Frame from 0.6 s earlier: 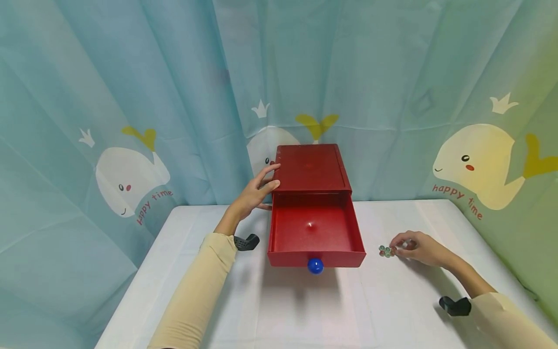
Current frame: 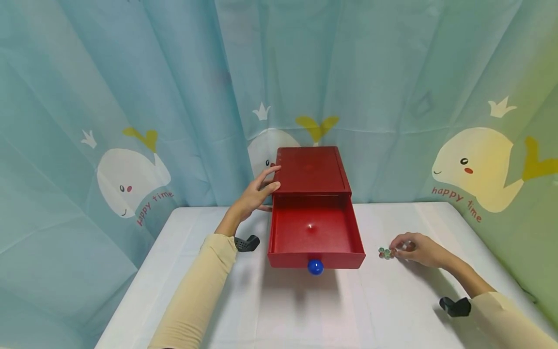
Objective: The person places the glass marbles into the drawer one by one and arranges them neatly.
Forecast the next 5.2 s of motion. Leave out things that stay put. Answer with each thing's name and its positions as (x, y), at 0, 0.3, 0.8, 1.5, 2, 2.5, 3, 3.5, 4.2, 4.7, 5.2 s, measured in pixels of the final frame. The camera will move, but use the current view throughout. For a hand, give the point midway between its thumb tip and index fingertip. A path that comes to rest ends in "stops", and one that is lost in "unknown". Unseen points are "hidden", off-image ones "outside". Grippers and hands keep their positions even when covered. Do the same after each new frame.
glass marble: (392, 250) (393, 249) (397, 239) (398, 213) (403, 188) (404, 179) (400, 179) (391, 174) (355, 168) (319, 174) (292, 181)
right hand: (394, 253) (395, 253) (398, 242) (400, 218) (406, 195) (406, 185) (402, 184) (395, 181) (359, 174) (322, 180) (294, 186)

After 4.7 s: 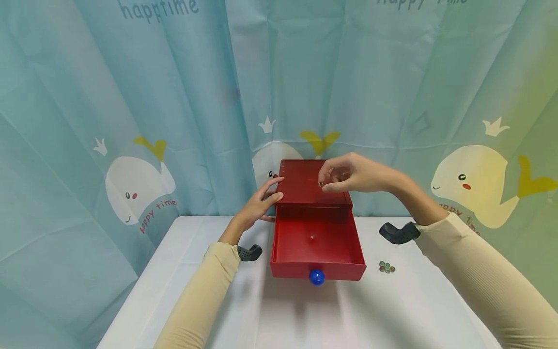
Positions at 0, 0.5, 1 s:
glass marble: (322, 183) (296, 190) (285, 200)
right hand: (324, 189) (298, 195) (285, 204)

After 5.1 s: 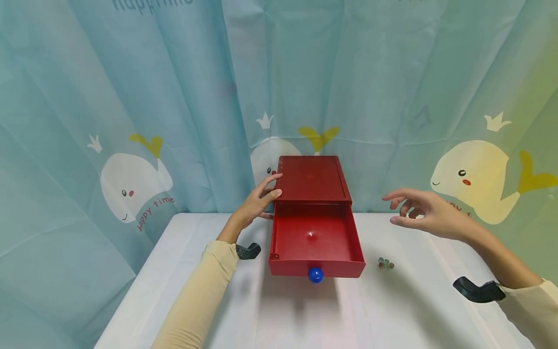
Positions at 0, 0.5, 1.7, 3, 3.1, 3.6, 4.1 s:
right hand: (389, 213) (394, 225) (394, 259) (392, 267) stops

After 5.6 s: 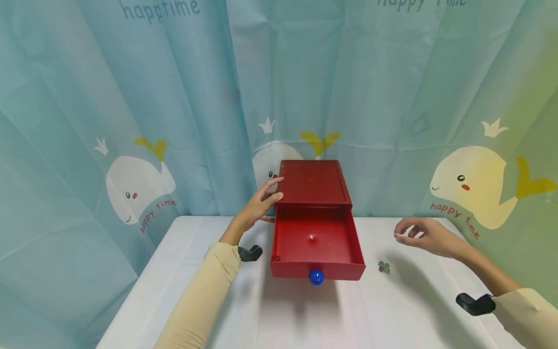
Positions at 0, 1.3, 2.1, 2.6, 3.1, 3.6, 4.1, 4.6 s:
glass marble with orange swirl: (397, 234) (400, 198) (387, 189) (365, 188) (338, 186) (310, 190) (292, 196) (289, 199)
right hand: (398, 241) (402, 204) (389, 196) (369, 193) (342, 193) (312, 196) (294, 202) (290, 204)

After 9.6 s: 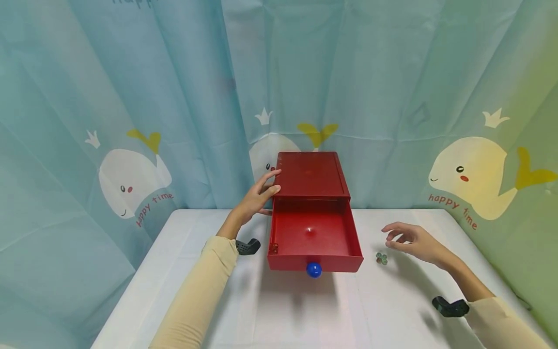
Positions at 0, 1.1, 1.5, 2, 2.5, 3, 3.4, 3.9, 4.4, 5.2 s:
green glass marble: (385, 257) (385, 256) (384, 256) (384, 255) (385, 254) (394, 239) (395, 224) (397, 213) (396, 202) (396, 187)
right hand: (386, 241) (385, 258) (386, 258) (386, 259) (388, 258) (394, 243) (397, 229) (399, 218) (398, 207) (398, 192)

